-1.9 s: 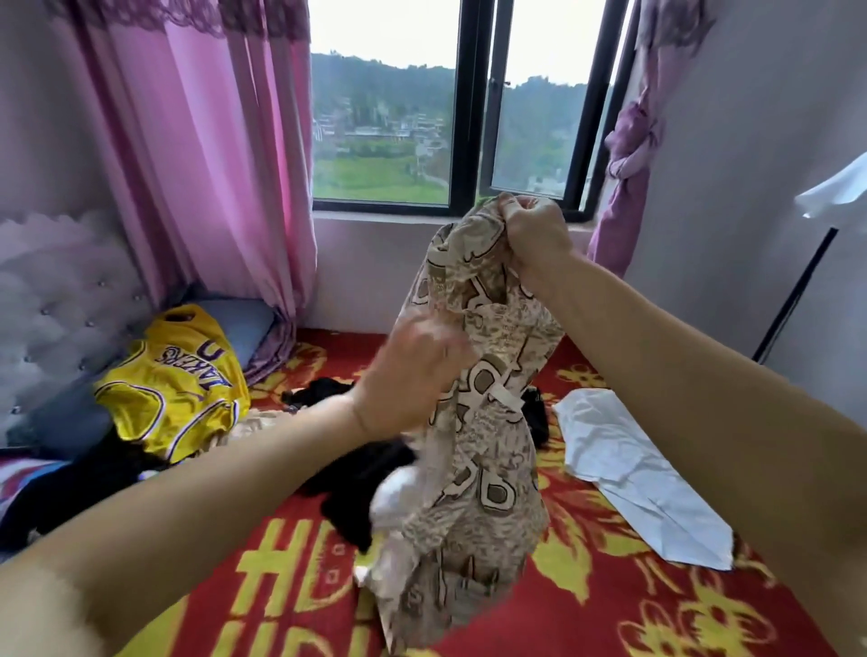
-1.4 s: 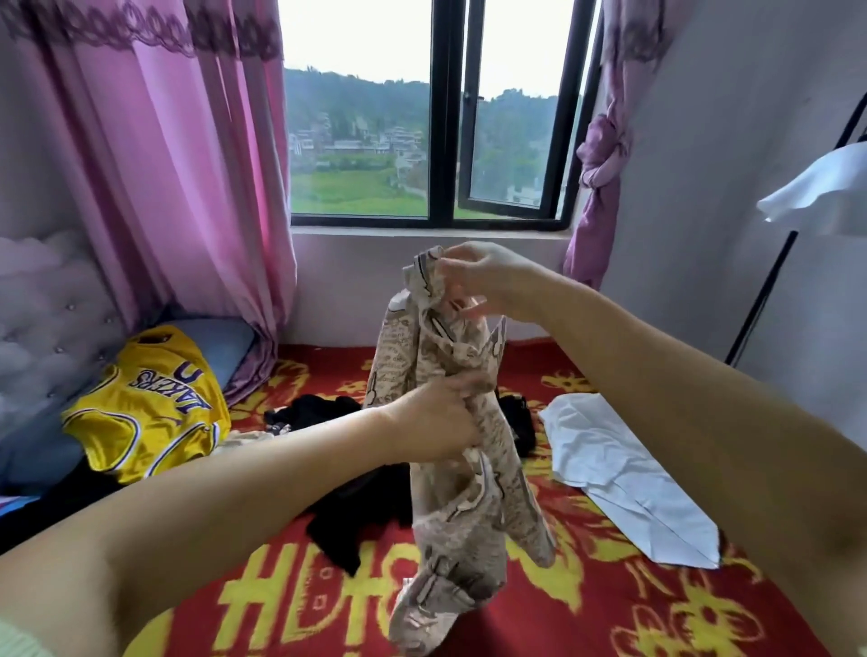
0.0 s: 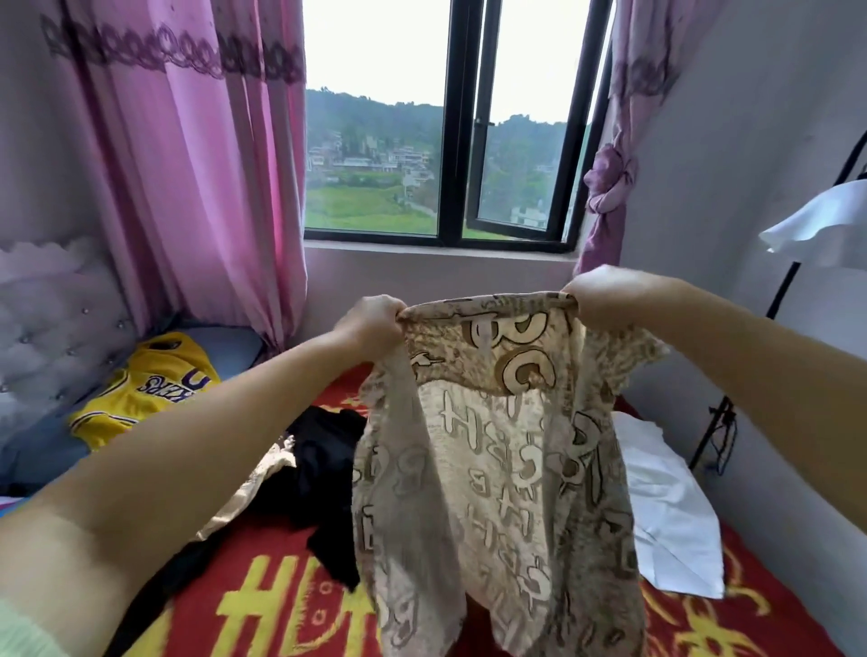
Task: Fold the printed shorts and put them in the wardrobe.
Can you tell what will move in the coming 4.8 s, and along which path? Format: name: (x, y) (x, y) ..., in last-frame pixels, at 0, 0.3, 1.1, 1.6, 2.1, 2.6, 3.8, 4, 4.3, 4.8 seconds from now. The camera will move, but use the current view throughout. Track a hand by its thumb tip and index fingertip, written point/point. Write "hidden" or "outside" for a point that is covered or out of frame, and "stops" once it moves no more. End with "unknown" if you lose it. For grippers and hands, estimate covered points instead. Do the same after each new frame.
beige letter-printed garment: (499, 461) (460, 440) (454, 405) (458, 468) (467, 454) (455, 468) (393, 397) (392, 419) (442, 438) (467, 408)
left hand: (391, 322)/(404, 332) (418, 299)/(428, 303) (394, 244)/(396, 244) (418, 292)/(408, 318) (464, 293)/(469, 291) (450, 296)/(454, 294) (362, 248)/(386, 246) (331, 253)/(346, 244) (326, 277)/(342, 268) (380, 245)/(383, 241)
right hand: (585, 305)/(579, 321) (534, 307)/(524, 308) (528, 246)/(517, 255) (517, 301)/(530, 320) (461, 322)/(450, 303) (483, 358)/(476, 336) (414, 465)/(420, 444) (474, 424)/(484, 450) (544, 363)/(561, 382) (591, 340)/(582, 347)

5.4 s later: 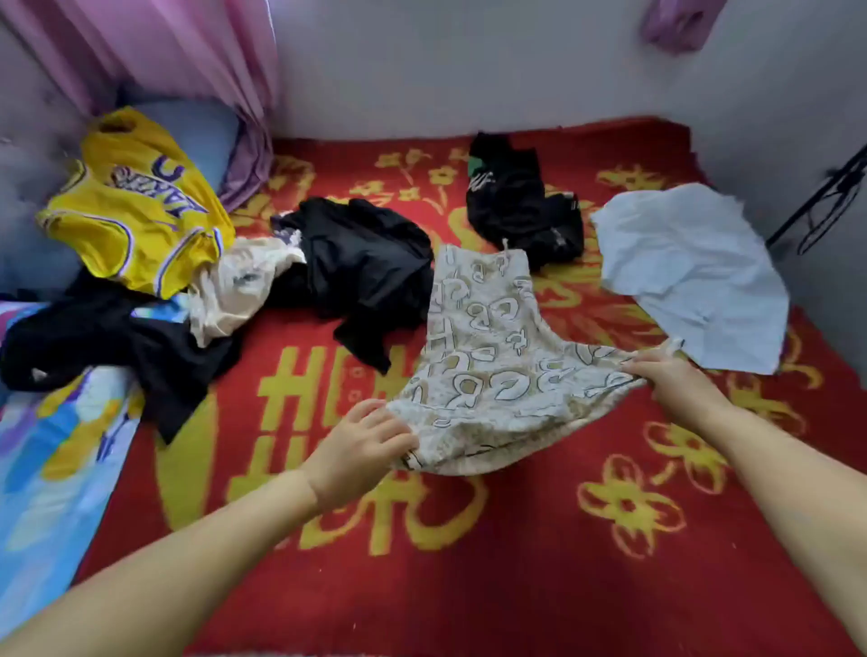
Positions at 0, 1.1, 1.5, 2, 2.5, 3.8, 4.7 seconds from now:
beige letter-printed garment: (490, 366) (469, 427) (465, 429) (472, 404) (478, 384) (474, 420) (467, 464)
left hand: (391, 441)/(407, 446) (513, 576)/(515, 539) (375, 534)/(424, 509) (415, 513)/(439, 504) (426, 449)/(419, 423) (471, 473)/(470, 448) (414, 524)/(441, 527)
right hand: (662, 390)/(621, 368) (511, 457)/(513, 463) (507, 560)/(474, 508) (506, 503)/(486, 492) (493, 485)/(496, 441) (479, 477)/(481, 448) (528, 526)/(501, 535)

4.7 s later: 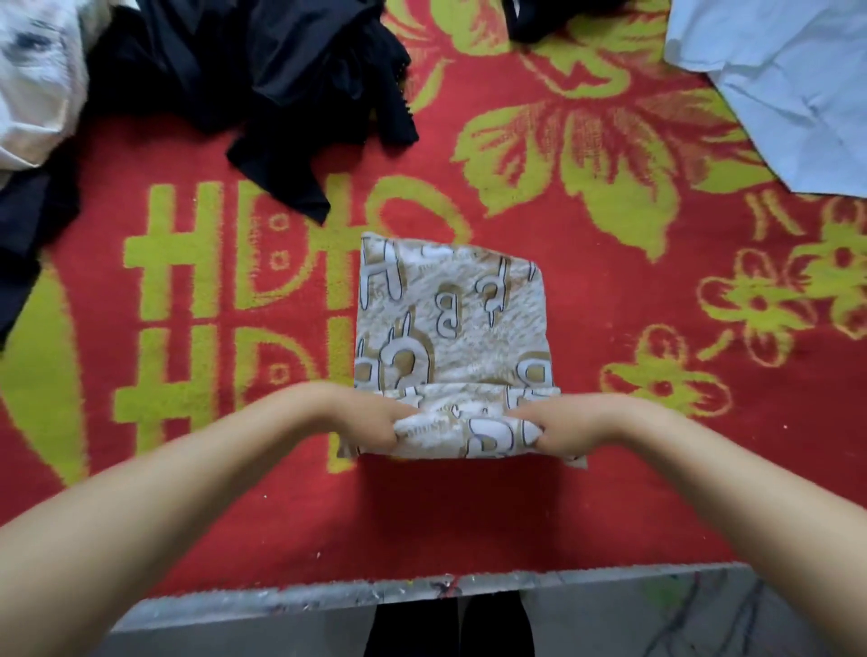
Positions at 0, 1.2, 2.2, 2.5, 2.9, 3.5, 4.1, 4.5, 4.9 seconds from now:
beige letter-printed garment: (454, 355) (459, 307) outside hidden hidden outside outside outside outside
left hand: (381, 445)/(420, 437) (410, 401)/(429, 326) outside unknown
right hand: (541, 436)/(503, 443) (497, 405)/(463, 342) outside unknown

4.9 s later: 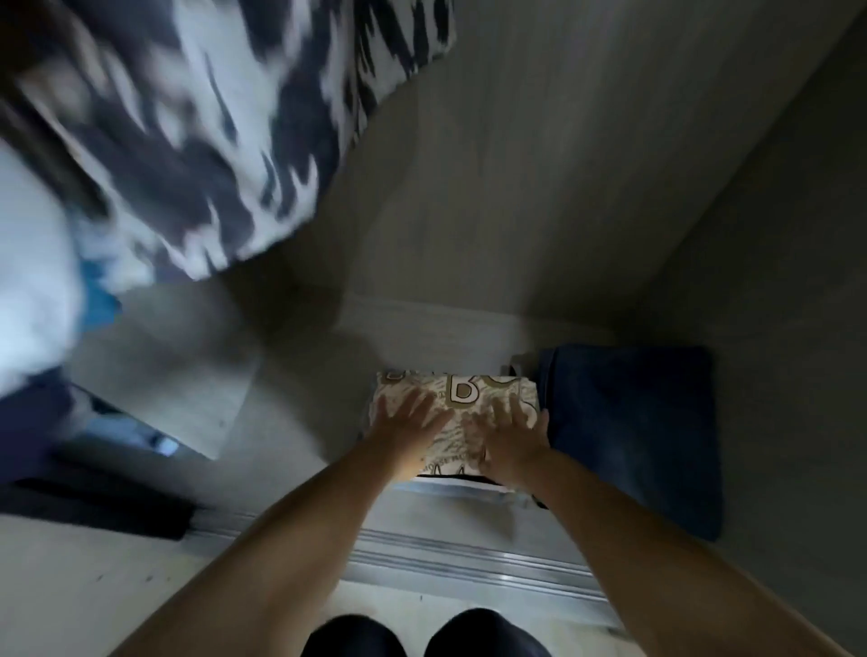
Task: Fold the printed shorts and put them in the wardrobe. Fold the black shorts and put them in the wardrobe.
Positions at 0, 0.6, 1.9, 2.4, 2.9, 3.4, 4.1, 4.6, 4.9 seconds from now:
beige letter-printed garment: (458, 423) (649, 341) hidden hidden hidden hidden hidden hidden hidden
left hand: (418, 448)/(446, 403) (728, 60)/outside unknown
right hand: (484, 456)/(473, 407) outside/(782, 103) unknown

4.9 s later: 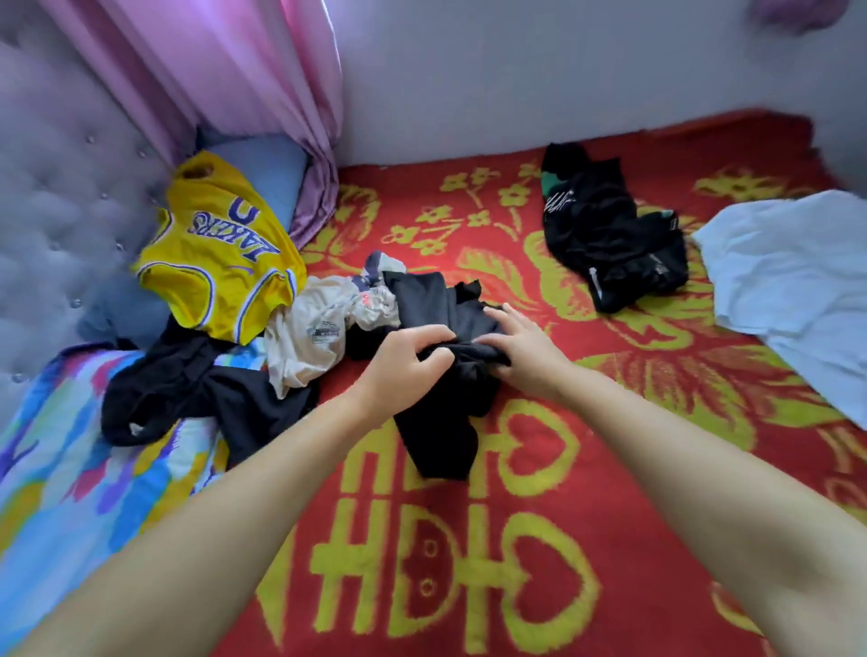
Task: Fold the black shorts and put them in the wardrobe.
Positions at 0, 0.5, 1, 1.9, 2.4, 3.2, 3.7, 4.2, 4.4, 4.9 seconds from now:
black garment with white label: (440, 366) (482, 305) (501, 361) (575, 310) (524, 325) (553, 384) (572, 419) (581, 402) (577, 399) (464, 334)
left hand: (446, 353)/(462, 355) (282, 229)/(297, 245) (290, 74)/(312, 108) outside outside outside/(270, 20) (578, 82)/(673, 56) (673, 127)/outside outside unknown
right hand: (488, 363)/(475, 334) (589, 41)/(565, 70) (677, 18)/(647, 27) (830, 93)/outside outside/(792, 30) outside outside/(513, 33) (811, 21)/(630, 2) outside (729, 261)/(711, 310)

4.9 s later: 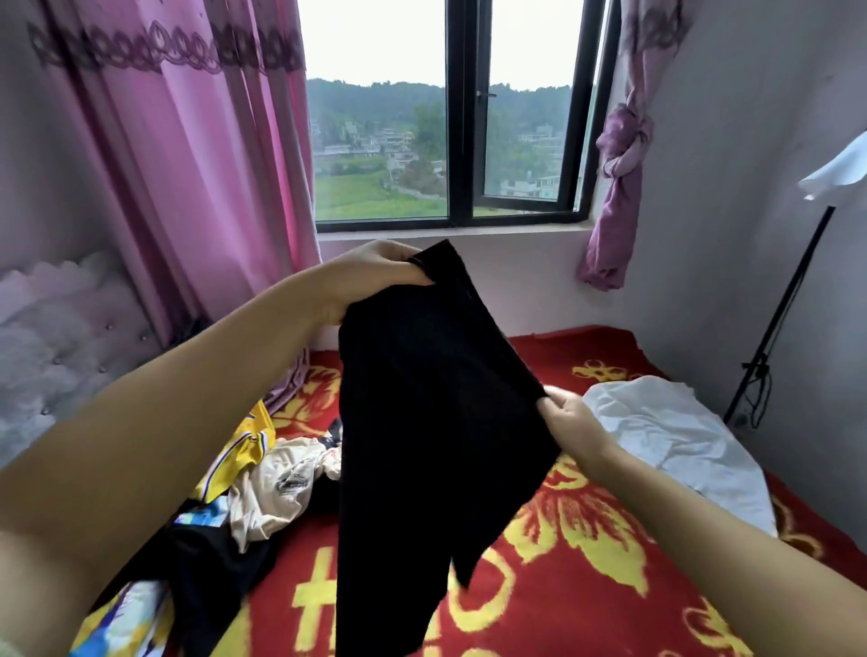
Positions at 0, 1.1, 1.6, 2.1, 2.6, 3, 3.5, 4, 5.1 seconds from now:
black garment with white label: (427, 433) (554, 405) (571, 510) (541, 642) (543, 634) (547, 592) (553, 585) (543, 630) (537, 638)
left hand: (442, 285)/(452, 281) (486, 262)/(489, 267) (507, 529)/(495, 527) outside outside outside outside/(532, 654) outside outside
right hand: (528, 398)/(525, 417) (729, 354)/(720, 359) (791, 560)/(750, 537) outside outside outside outside outside outside

